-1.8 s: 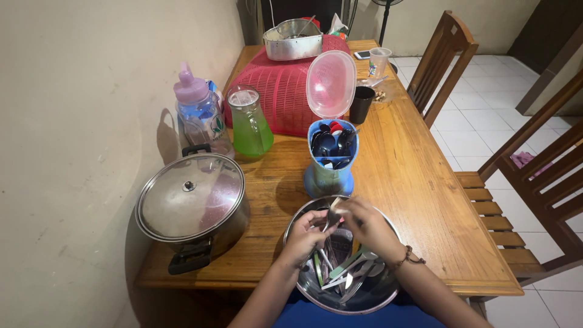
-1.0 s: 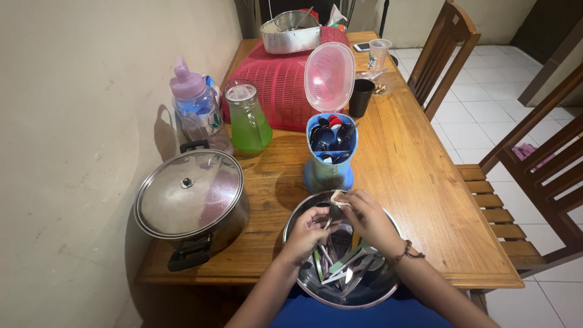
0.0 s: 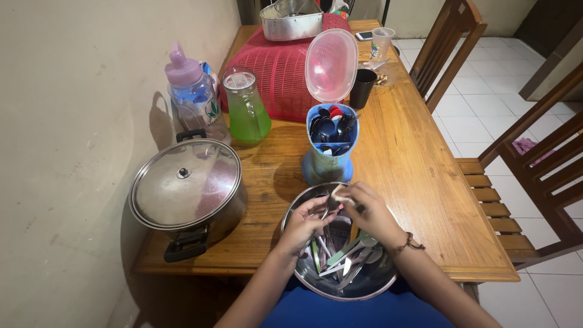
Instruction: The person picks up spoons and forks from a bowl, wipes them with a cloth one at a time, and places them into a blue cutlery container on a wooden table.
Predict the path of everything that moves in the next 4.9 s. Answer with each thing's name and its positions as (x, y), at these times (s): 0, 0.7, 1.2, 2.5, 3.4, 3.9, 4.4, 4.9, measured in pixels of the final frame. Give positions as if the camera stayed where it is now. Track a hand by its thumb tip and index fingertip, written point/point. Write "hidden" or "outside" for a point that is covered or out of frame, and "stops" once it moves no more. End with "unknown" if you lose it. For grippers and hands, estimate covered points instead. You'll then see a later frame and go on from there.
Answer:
small beige cloth: (341, 195) (365, 172) (335, 190) (344, 193) (337, 203) (336, 200) (347, 189) (339, 204)
left hand: (324, 234)/(329, 198) (333, 224)/(334, 189) (333, 217)/(325, 184) (333, 221)/(325, 189) (331, 221)/(322, 189) (333, 223)/(325, 189) stops
right hand: (343, 203)/(338, 197) (368, 181)/(365, 176) (348, 202)/(332, 197) (350, 201)/(343, 195) (342, 211)/(336, 206) (336, 210)/(330, 202) (348, 196)/(342, 189) (340, 211)/(336, 205)

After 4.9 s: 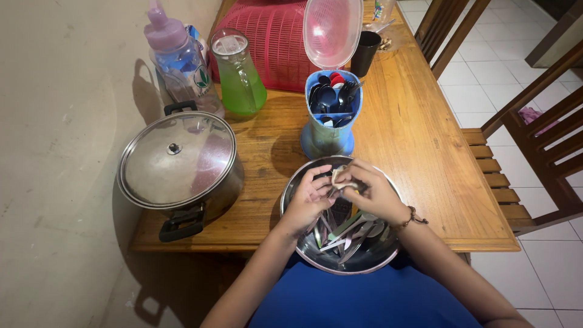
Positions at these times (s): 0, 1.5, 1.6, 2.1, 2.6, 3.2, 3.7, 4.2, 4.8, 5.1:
small beige cloth: (341, 179) (344, 173) (338, 182) (345, 176) (341, 178) (338, 183) (343, 173) (354, 161) (349, 175) (354, 166)
left hand: (335, 202)/(329, 167) (336, 202)/(329, 168) (336, 204)/(328, 167) (335, 201)/(327, 166) (332, 197)/(324, 166) (333, 196)/(328, 166) (335, 203)/(334, 174) (337, 201)/(338, 174) (331, 198)/(329, 170) (333, 199)/(331, 171)
right hand: (341, 186)/(337, 180) (347, 182)/(341, 178) (340, 190)/(336, 187) (345, 183)/(343, 181) (345, 188)/(344, 187) (339, 189)/(335, 184) (344, 179)/(336, 174) (352, 167)/(346, 165) (350, 180)/(346, 178) (353, 173)/(352, 172)

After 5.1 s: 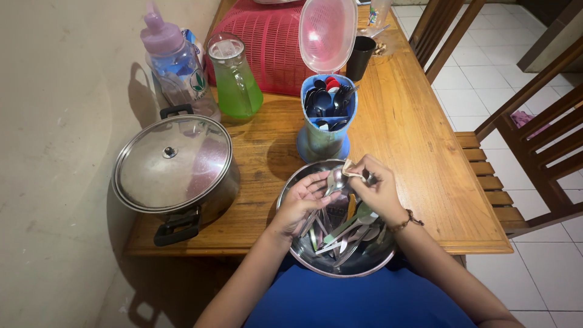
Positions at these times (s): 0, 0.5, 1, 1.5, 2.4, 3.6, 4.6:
small beige cloth: (351, 170) (361, 175) (362, 172) (360, 170) (359, 171) (378, 154) hidden
metal spoons: (332, 186) (332, 183) (341, 189) (340, 184) (339, 183) (352, 170) (324, 95)
left hand: (330, 203)/(328, 175) (332, 202)/(332, 180) (337, 201)/(341, 186) (337, 201)/(338, 177) (337, 201)/(338, 181) (332, 187)/(336, 186) (308, 115)/(309, 107)
right hand: (351, 178)/(350, 176) (370, 168)/(365, 174) (343, 166)/(348, 181) (343, 167)/(351, 181) (341, 169)/(350, 182) (366, 150)/(361, 163) (334, 84)/(330, 80)

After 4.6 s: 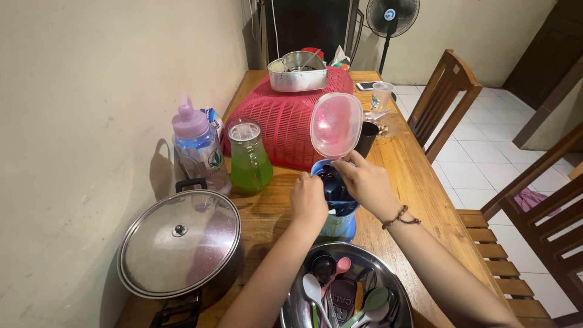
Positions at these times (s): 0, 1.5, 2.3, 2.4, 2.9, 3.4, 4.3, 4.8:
left hand: (314, 194)/(315, 187) (335, 180)/(333, 171) (330, 185)/(331, 170) (330, 186)/(331, 170) (341, 173)/(339, 153) (330, 247)/(332, 239) (346, 314)/(342, 303) (342, 303)/(336, 290)
right hand: (340, 171)/(336, 167) (339, 183)/(335, 176) (338, 183)/(336, 171) (338, 183)/(337, 170) (342, 169)/(347, 157) (357, 237)/(355, 231) (358, 297)/(345, 286) (367, 321)/(352, 307)

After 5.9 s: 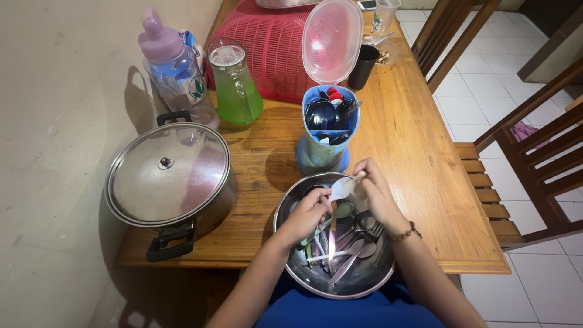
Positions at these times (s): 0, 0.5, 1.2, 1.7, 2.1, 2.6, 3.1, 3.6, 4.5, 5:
small beige cloth: (361, 176) (337, 185) (336, 186) (336, 189) (341, 180) (335, 190) (334, 188) (342, 180) (339, 193) (337, 195)
white plastic spoon: (340, 190) (328, 194) (330, 198) (326, 199) (336, 195) (327, 199) (328, 201) (333, 198) (331, 204) (328, 204)
right hand: (361, 184)/(352, 174) (336, 199)/(333, 189) (337, 198)/(335, 189) (337, 204)/(336, 195) (345, 191)/(338, 185) (338, 198)/(332, 198) (340, 197)/(337, 200) (345, 192)/(341, 184) (341, 203)/(338, 197) (339, 205)/(335, 201)

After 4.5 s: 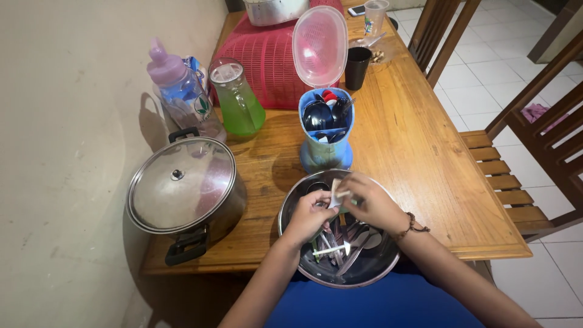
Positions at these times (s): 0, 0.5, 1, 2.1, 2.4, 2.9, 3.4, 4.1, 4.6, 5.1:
small beige cloth: (339, 190) (336, 193) (334, 191) (337, 182) (334, 190) (339, 184) (335, 185) (332, 189) (333, 205) (335, 205)
white plastic spoon: (333, 202) (331, 203) (332, 200) (334, 198) (331, 201) (331, 193) (327, 191) (309, 176) (312, 175) (317, 177)
left hand: (339, 209)/(336, 196) (337, 208)/(334, 197) (336, 206)/(331, 195) (335, 210)/(331, 198) (336, 211)/(331, 197) (333, 205)/(330, 191) (332, 199)/(327, 186) (326, 191)/(324, 189) (327, 188)/(328, 192) (326, 190)/(331, 196)
right hand: (342, 200)/(338, 195) (339, 203)/(335, 198) (338, 199)/(332, 194) (340, 192)/(336, 186) (338, 199)/(333, 194) (342, 191)/(336, 181) (340, 197)/(332, 191) (337, 194)/(334, 188) (330, 205)/(325, 196) (332, 202)/(328, 199)

